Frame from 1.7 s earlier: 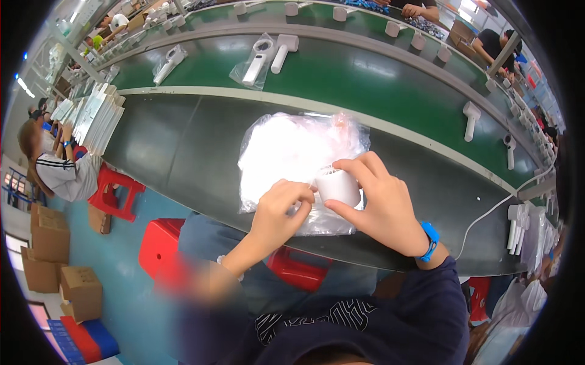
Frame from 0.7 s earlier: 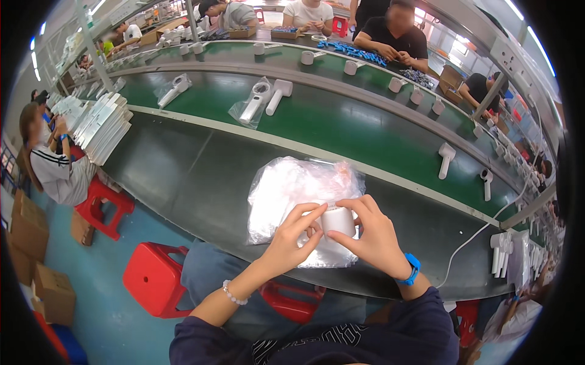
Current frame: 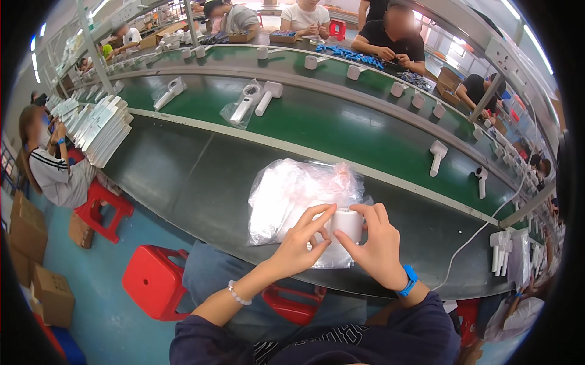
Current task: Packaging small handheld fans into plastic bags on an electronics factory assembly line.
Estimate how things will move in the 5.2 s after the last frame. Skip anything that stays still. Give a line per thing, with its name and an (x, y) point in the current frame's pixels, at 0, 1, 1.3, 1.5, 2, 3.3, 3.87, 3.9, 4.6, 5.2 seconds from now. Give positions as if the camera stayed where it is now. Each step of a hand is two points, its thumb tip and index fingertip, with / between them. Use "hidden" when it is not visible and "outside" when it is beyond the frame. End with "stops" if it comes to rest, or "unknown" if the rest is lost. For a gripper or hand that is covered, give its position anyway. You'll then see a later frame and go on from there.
white handheld fan: (344, 226) (347, 237) (365, 160) (330, 113) (276, 119) stops
white handheld fan: (269, 97) (269, 97) (269, 97) (269, 97) (226, 90) (387, 204) (399, 187) (398, 187) (395, 189) (395, 182)
clear plastic bag: (327, 235) (341, 239) (361, 163) (329, 115) (274, 118) stops
left hand: (327, 243)/(338, 207) (342, 248)/(352, 210) (339, 250)/(353, 223) (337, 258)/(348, 238) (347, 268)/(355, 250) (334, 257)/(331, 244) (320, 246)/(323, 236) (321, 245)/(323, 233) (323, 240)/(329, 226) (324, 237)/(321, 218)
right hand: (339, 234)/(353, 211) (342, 248)/(355, 217) (376, 155)/(390, 135) (348, 94)/(350, 90) (238, 103)/(243, 93) (412, 144)/(377, 151) (396, 172)/(400, 150) (396, 171)/(400, 149) (398, 163)/(398, 151) (393, 173)/(404, 152)

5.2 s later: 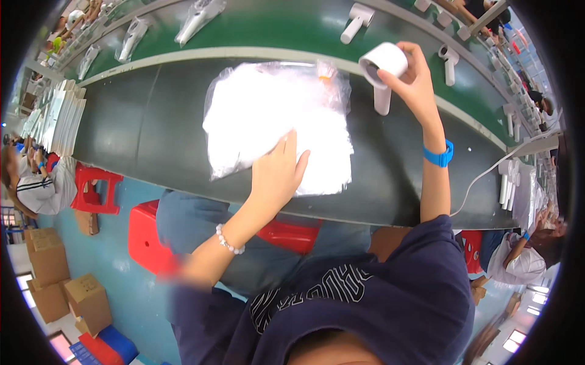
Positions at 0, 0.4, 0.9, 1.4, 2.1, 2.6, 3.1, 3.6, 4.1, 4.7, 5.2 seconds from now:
white handheld fan: (383, 73) (414, 83) (414, 86) (419, 90) (407, 82) (420, 90) (406, 135) (367, 142) (324, 158) (310, 161) (304, 18)
clear plastic bag: hidden hidden hidden (305, 153) (303, 154) (307, 156) (303, 156) (304, 160) (304, 160) (309, 165) (299, 20)
left hand: (304, 154)/(295, 131) (299, 160)/(296, 159) (290, 165)/(295, 147) (281, 146)/(279, 145) (288, 152)/(289, 136) (288, 157)/(288, 150) (301, 162)/(300, 130) (308, 178)/(309, 133) (308, 189)/(302, 128) (302, 191)/(301, 125) (336, 183)/(344, 157)
right hand: (382, 69)/(395, 44) (419, 89)/(418, 56) (410, 89)/(408, 66) (416, 101)/(414, 64) (403, 87)/(406, 64) (424, 62)/(423, 68) (444, 119)/(415, 87) (408, 128)/(379, 101) (325, 166)/(327, 131) (309, 186)/(301, 115) outside

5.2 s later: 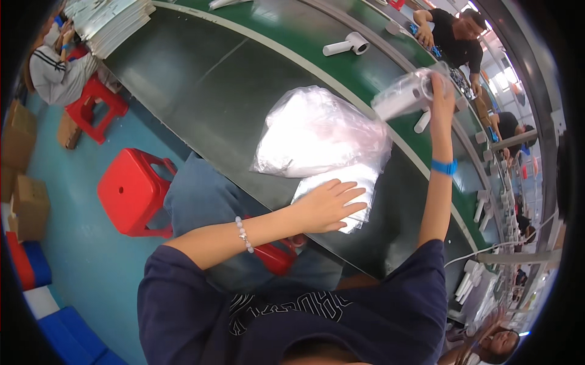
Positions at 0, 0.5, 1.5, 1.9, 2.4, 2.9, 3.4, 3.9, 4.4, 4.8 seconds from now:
white handheld fan: (409, 94) (356, 73) stops
white handheld fan: (347, 45) (347, 45) (381, 99) (402, 149) (393, 153) (389, 146) (389, 149) stops
clear plastic bag: (407, 94) (355, 71) stops
left hand: (345, 224)/(364, 206) (340, 223)/(342, 218) (342, 210)/(348, 196) (337, 193)/(336, 191) (338, 186)/(349, 180) (327, 202)/(353, 208) (333, 201)/(349, 199) (334, 184)/(345, 166) (334, 190)/(345, 186) (334, 183)/(335, 181)
right hand: (435, 77)/(431, 76) (373, 37)/(381, 35) (406, 68)/(430, 48) (397, 162)/(413, 125) (393, 170)/(422, 144) (391, 161)/(407, 127) (391, 165)/(408, 130) stops

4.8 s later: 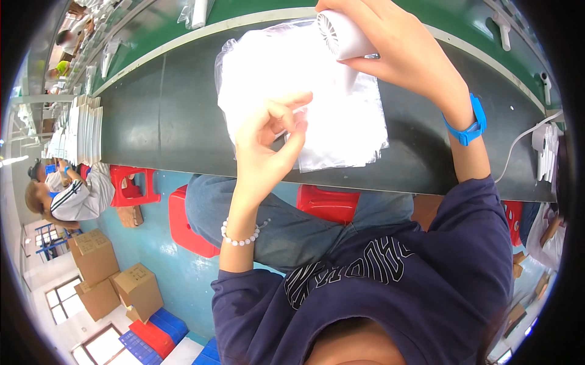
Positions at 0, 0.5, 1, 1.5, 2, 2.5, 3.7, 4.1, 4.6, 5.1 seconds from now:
white handheld fan: (346, 44) (345, 46) (365, 39) (439, 51) (427, 79) (377, 124) (346, 142) outside outside outside
clear plastic bag: (336, 130) (336, 129) (338, 129) (343, 129) (346, 122) (334, 140) (334, 150) outside outside outside
left hand: (303, 123)/(300, 122) (300, 119)/(296, 97) (329, 141)/(337, 108) (325, 134)/(336, 102) (343, 128)/(344, 84) (366, 163)/(371, 99) (369, 166)/(367, 96) (365, 151)/(374, 117) (353, 149)/(352, 142) (366, 162)/(361, 158)
right hand: (354, 62)/(327, 5) (355, 64)/(323, 6) (357, 53)/(349, 3) (433, 52)/outside (419, 58)/(444, 38) (421, 108)/(399, 84) (358, 167)/(381, 104) outside outside outside

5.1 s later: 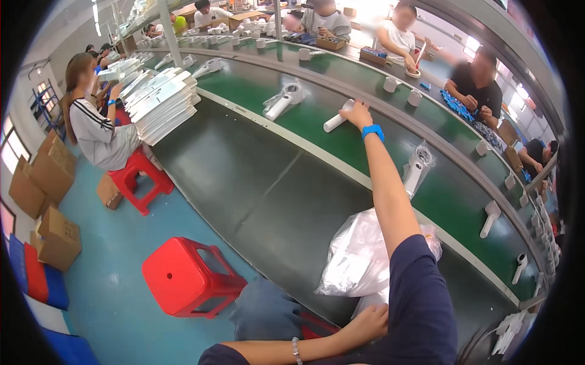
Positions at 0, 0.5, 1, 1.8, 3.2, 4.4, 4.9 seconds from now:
white handheld fan: (341, 115) (348, 117) (381, 149) (428, 248) (429, 231) (438, 252) (441, 258)
left hand: (380, 327)/(377, 323) (381, 324)/(382, 320) (377, 295)/(397, 281) (382, 284)/(388, 278) (381, 274)/(392, 265) (396, 274)/(413, 259) (404, 269)/(411, 260)
right hand: (339, 113)/(356, 99) (349, 112)/(368, 104) (401, 169)/(409, 134) (442, 271)/(456, 254) (443, 264)/(461, 250) (446, 269)/(461, 254) (445, 274)/(464, 257)

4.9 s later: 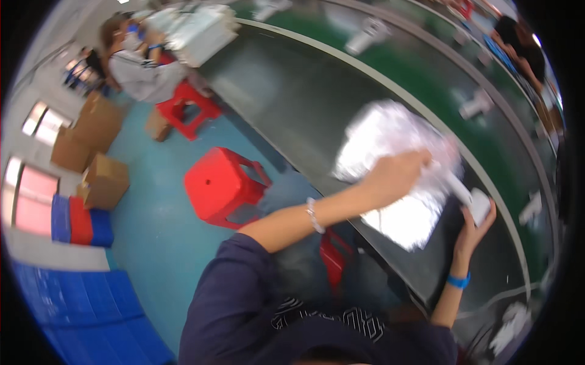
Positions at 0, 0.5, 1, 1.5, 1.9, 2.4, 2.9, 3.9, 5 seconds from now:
white handheld fan: (469, 199) (461, 200) (461, 198) (460, 198) (461, 199) (483, 226) (454, 249) (438, 241) (470, 93)
clear plastic bag: hidden (405, 216) (401, 237) (406, 238) (410, 222) (410, 220) (411, 224) (426, 235) (467, 95)
left hand: (416, 171)/(423, 163) (407, 185)/(406, 179) (374, 239)/(402, 227) (386, 251)/(396, 248) (391, 220)/(391, 216) (401, 215)/(415, 203) (408, 215)/(424, 204) (417, 253)/(456, 230) (384, 237)/(408, 221)
right hand: (466, 209)/(488, 197) (458, 209)/(484, 196) (455, 204)/(483, 191) (456, 205)/(483, 191) (455, 205)/(483, 191) (475, 233)/(510, 224) (444, 258)/(488, 250) (433, 248)/(464, 223) (479, 72)/(482, 78)

